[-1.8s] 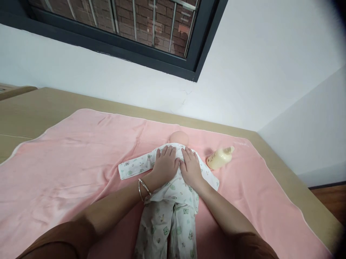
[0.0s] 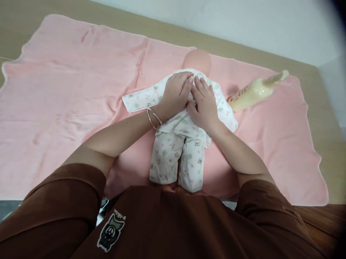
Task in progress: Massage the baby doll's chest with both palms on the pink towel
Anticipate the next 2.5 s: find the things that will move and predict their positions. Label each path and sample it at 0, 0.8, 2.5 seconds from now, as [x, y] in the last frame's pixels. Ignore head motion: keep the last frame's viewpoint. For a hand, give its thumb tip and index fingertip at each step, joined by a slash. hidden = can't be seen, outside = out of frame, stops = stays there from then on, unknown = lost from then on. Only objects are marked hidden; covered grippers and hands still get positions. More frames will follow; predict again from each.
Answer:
pale yellow pump lotion bottle: [255, 93] [255, 93] [263, 92]
left hand: [192, 76]/[196, 80] [192, 83]/[196, 84] [257, 70]/[264, 86]
right hand: [187, 101]/[187, 82] [187, 100]/[187, 84] [294, 83]/[276, 72]

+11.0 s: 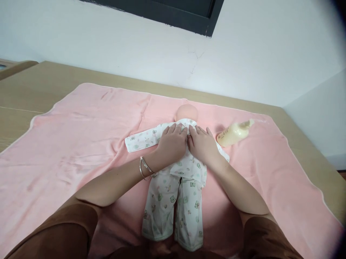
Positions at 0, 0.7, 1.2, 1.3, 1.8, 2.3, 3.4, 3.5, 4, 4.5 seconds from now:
left hand: [184, 138]/[187, 129] [187, 132]/[184, 124] [187, 132]/[184, 124] [187, 132]/[184, 123] [184, 140]/[187, 133] [185, 136]/[183, 125] [187, 133]/[182, 122] [187, 133]/[182, 122] [187, 132]/[183, 122] [182, 136]/[180, 130]

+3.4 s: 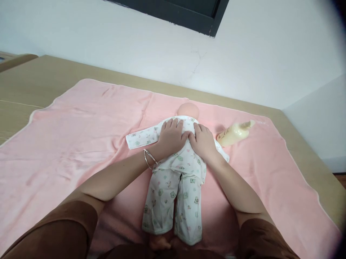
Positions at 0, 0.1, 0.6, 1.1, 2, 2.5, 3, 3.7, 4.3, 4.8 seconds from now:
pale yellow pump lotion bottle: [234, 134] [234, 134] [234, 134] [234, 134] [234, 134] [234, 134] [234, 134] [234, 134] [234, 134] [227, 139]
left hand: [188, 132]/[183, 121] [188, 132]/[183, 121] [187, 131]/[184, 121] [183, 135]/[181, 129] [184, 131]/[182, 125] [184, 130]/[182, 129] [180, 124]/[184, 126] [179, 123]/[182, 128] [183, 121]/[186, 117] unknown
right hand: [191, 133]/[192, 124] [191, 133]/[192, 124] [191, 132]/[193, 123] [189, 139]/[191, 129] [189, 132]/[192, 122] [189, 136]/[189, 126] [190, 135]/[192, 117] [187, 136]/[185, 123] [182, 139]/[179, 125] [229, 117]/[220, 112]

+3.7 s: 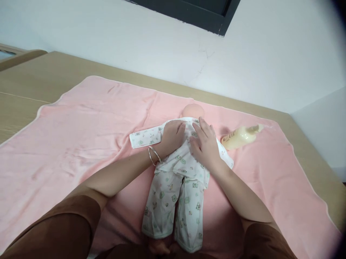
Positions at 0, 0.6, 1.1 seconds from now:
pale yellow pump lotion bottle: [240, 137] [240, 137] [233, 142]
left hand: [183, 124]/[186, 129] [188, 122]/[191, 118] unknown
right hand: [191, 137]/[189, 125] [185, 141]/[183, 126] [236, 120]/[227, 114]

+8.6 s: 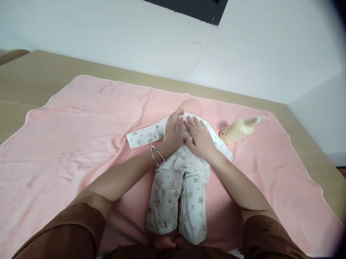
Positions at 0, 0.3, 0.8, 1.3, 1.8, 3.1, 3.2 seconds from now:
left hand: [180, 116]/[185, 112] [184, 126]/[184, 116] [187, 128]/[188, 120] [187, 130]/[186, 121] [186, 131]/[188, 127] [185, 130]/[187, 121] [185, 130]/[187, 121]
right hand: [184, 138]/[183, 122] [187, 132]/[196, 120] [192, 127]/[195, 121] [192, 131]/[199, 123] [191, 137]/[195, 125] [190, 134]/[193, 121] [190, 134]/[193, 122]

